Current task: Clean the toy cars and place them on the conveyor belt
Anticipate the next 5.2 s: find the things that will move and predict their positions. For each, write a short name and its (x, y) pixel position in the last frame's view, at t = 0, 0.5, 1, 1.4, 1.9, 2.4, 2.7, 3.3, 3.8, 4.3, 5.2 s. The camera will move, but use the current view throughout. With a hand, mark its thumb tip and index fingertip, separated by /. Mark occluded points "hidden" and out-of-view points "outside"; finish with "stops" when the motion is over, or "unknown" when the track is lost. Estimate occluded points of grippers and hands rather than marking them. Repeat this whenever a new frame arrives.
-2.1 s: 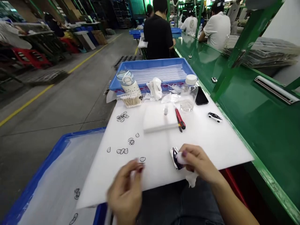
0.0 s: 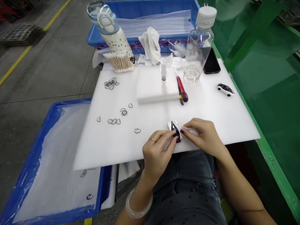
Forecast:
white cleaning cloth: (187, 130) (186, 129) (186, 130) (186, 130) (186, 130) (182, 132) (180, 131) (201, 109) (208, 111) stops
left hand: (175, 136)/(178, 131) (174, 136)/(175, 128) (174, 135)/(174, 128) (175, 137)/(178, 125) (171, 134)/(177, 126) (175, 137)/(173, 128) (173, 137)/(173, 129) (174, 138)/(174, 129) (173, 137)/(174, 130) (173, 136)/(174, 130) (168, 138)/(169, 123)
right hand: (182, 130)/(181, 132) (181, 130)/(182, 132) (181, 130)/(182, 132) (182, 131)/(183, 132) (180, 132)/(182, 131) (185, 135)/(181, 133) (182, 135)/(179, 131) (199, 118)/(193, 111) (185, 141)/(178, 138) stops

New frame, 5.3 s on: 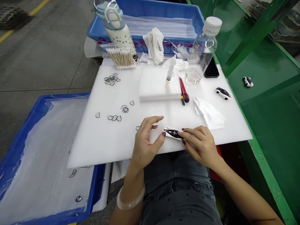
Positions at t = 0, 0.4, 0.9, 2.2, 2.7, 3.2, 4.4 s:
black and white toy car: (174, 133) (175, 134) (270, 136) outside stops
black and white toy car: (248, 82) (248, 82) (248, 82) (182, 122) (176, 131) (180, 130) (179, 132)
clear glue syringe: (170, 71) (170, 71) (170, 71) (170, 71) (171, 77) (194, 103) (212, 121)
left hand: (163, 132)/(164, 117) (160, 130)/(161, 120) (163, 135)/(165, 130) (167, 134)/(169, 117) (174, 144)/(181, 130) (181, 135)/(180, 125) (179, 134)/(179, 124)
right hand: (185, 139)/(179, 133) (173, 139)/(170, 124) (270, 134)/(278, 130) (191, 125)/(182, 115) (166, 82)/(167, 83) (188, 102)/(188, 108) (240, 106)/(207, 132)

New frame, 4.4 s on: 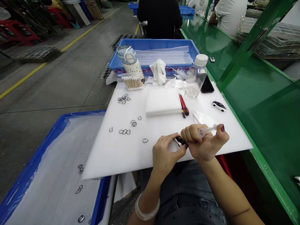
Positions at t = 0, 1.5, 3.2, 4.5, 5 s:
white cleaning cloth: (204, 119) (209, 122) (219, 90) (173, 144) (178, 151)
clear glue syringe: (206, 131) (169, 93) stops
small black-rimmed clear window piece: (145, 140) (145, 140) hidden (167, 145) (171, 147)
left hand: (181, 145)/(180, 136) (181, 148)/(184, 141) (164, 154)/(165, 152) (173, 146)/(171, 142) (172, 148)/(171, 145)
right hand: (222, 120)/(203, 141) (212, 109)/(210, 108) (215, 67)/(219, 75) (178, 148)/(174, 145) (180, 156)/(176, 155)

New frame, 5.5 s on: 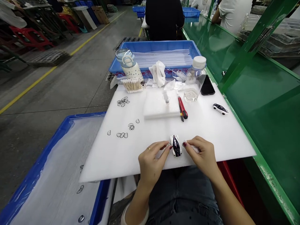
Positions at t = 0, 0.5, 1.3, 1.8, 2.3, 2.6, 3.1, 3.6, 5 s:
black and white toy car: (223, 73) (223, 73) (223, 73) (223, 73) (223, 73) (223, 73) (223, 73) (223, 73) (243, 98)
white cleaning cloth: (191, 146) (189, 149) (188, 149) (189, 148) (189, 146) (182, 146) (187, 163) (208, 130) (208, 130)
left hand: (170, 148)/(170, 144) (177, 150)/(177, 144) (174, 150)/(176, 142) (174, 150)/(176, 143) (179, 155)/(177, 139) (177, 152)/(176, 140) (176, 159)/(178, 138) (166, 147)/(168, 138) (168, 146)/(173, 142)
right hand: (186, 143)/(182, 146) (182, 145)/(181, 147) (181, 145)/(180, 147) (181, 145)/(181, 147) (188, 146)/(185, 145) (184, 148)/(180, 146) (186, 158)/(181, 161) (181, 149)/(176, 132) (241, 98)/(242, 96)

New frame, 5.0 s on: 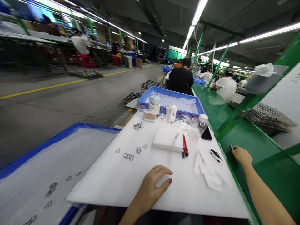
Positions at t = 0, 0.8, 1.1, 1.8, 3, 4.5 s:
black and white toy car: (233, 148) (188, 163) (167, 172) (174, 185) (179, 187) (178, 187)
clear glue syringe: (177, 135) (177, 135) (177, 135) (199, 155) (204, 176) (194, 178)
left hand: (170, 178)/(174, 176) (167, 184)/(173, 163) (161, 178)/(171, 168) (172, 198)/(173, 173) (177, 191)/(180, 182) (178, 191)/(180, 182)
right hand: (232, 148)/(233, 147) (194, 169)/(188, 161) (184, 145)/(183, 143) (192, 157)/(189, 158) (217, 167)/(200, 185) (205, 172)/(194, 187)

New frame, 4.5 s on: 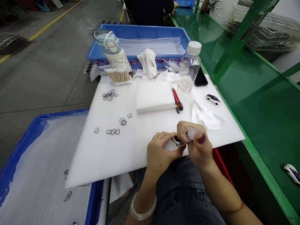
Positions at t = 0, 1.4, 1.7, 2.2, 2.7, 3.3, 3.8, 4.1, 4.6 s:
black and white toy car: (178, 141) (174, 135) stops
white cleaning cloth: (206, 116) (222, 182) (214, 165) (196, 148) (202, 33) (234, 72) (222, 91) (218, 92) (270, 66)
clear plastic bottle with white cap: (189, 67) (189, 67) (189, 67) (189, 67) (189, 71) (232, 59) (236, 74) (231, 74) (226, 76)
clear glue syringe: (192, 134) (163, 84) stops
left hand: (179, 144)/(179, 136) (200, 150)/(200, 155) (190, 140)/(185, 150) (175, 136)/(175, 140) (158, 132)/(160, 137) (158, 134)/(161, 140) (158, 133)/(162, 136) (106, 132)/(113, 126) (96, 132)/(103, 127)
right hand: (211, 126)/(195, 143) (216, 138)/(219, 143) (204, 134)/(199, 145) (205, 121)/(195, 125) (194, 37)/(196, 36) (261, 46)/(258, 52) (234, 74)/(232, 67) (232, 74)/(229, 70) (264, 63)/(264, 66)

